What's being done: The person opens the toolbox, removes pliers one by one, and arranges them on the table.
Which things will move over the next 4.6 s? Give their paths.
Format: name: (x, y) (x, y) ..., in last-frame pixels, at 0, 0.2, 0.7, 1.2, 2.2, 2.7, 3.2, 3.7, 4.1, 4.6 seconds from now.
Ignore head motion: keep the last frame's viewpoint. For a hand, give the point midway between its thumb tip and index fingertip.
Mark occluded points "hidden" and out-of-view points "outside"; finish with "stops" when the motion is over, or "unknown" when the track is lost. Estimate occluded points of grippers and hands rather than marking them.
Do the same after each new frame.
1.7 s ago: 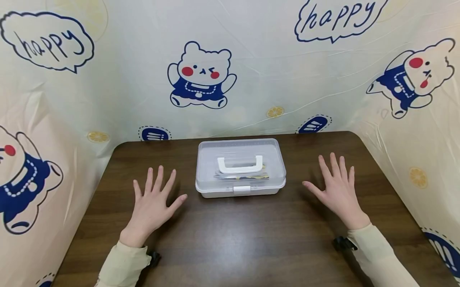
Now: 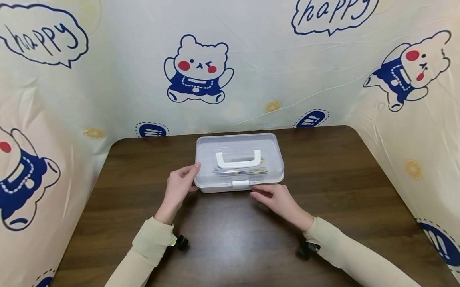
right hand: (245, 193) (242, 192) (240, 185) (239, 187) (240, 193) (243, 202) (242, 201) (239, 200) (238, 198) (255, 196)

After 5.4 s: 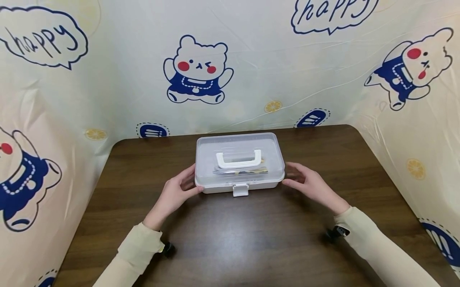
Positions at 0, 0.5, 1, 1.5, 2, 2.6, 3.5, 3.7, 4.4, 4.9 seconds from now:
left hand: (193, 176) (193, 176) (191, 177) (187, 170) (184, 158) (183, 140) (189, 143) (189, 144) (191, 150) (191, 151)
right hand: (278, 173) (273, 169) (275, 170) (279, 164) (281, 152) (279, 133) (271, 134) (269, 135) (265, 141) (265, 142)

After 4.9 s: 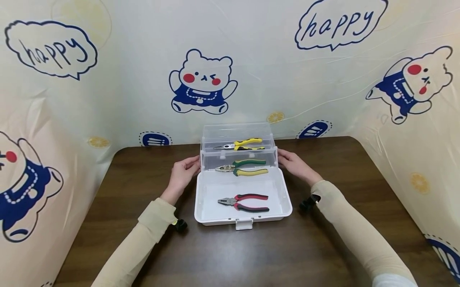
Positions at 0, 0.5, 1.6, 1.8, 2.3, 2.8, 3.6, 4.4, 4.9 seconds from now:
yellow and black needle-nose pliers: (240, 146) (240, 146) (240, 146) (240, 146) (244, 147) (248, 147) (251, 140) (282, 139) (307, 149)
left hand: (194, 160) (190, 176) (191, 196) stops
right hand: (267, 152) (274, 153) (263, 146) (250, 141) (236, 143) (234, 147) (236, 138) (271, 139) (299, 150)

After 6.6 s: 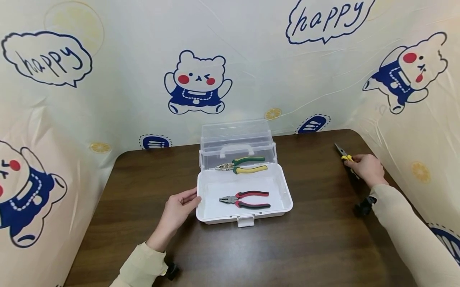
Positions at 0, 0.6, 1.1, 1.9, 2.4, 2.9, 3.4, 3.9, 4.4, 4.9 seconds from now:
green and yellow pliers: (242, 166) (242, 166) (242, 166) (242, 166) (242, 166) (242, 166) (240, 166) (240, 166) (242, 166) (255, 159)
right hand: (344, 159) (344, 160) (334, 153) (295, 150) (268, 156) (246, 163) (236, 168) (236, 168) (238, 167) (254, 162)

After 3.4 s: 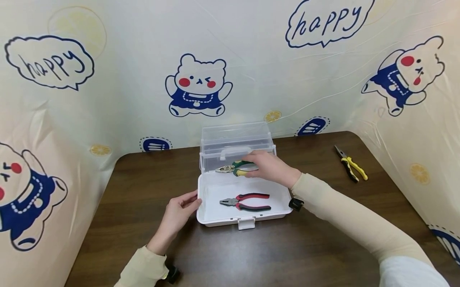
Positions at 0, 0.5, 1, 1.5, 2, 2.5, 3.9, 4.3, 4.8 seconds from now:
green and yellow pliers: (240, 168) (240, 168) (242, 168) (255, 161) (280, 160) (299, 164) (324, 162) stops
right hand: (237, 169) (236, 170) (239, 169) (254, 164) (278, 162) (298, 166) (320, 165) stops

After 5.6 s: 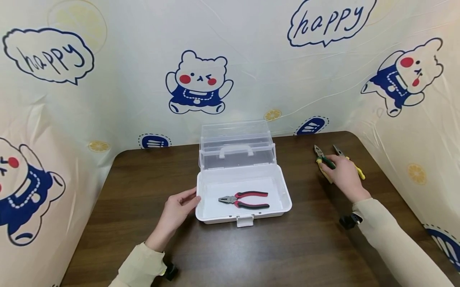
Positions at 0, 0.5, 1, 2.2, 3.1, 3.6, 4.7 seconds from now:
red and black pliers: (243, 199) (243, 199) (243, 199) (243, 199) (243, 200) (243, 200) (254, 190)
right hand: (317, 161) (300, 164) (283, 170) (245, 199) (240, 203) (241, 203) (255, 194)

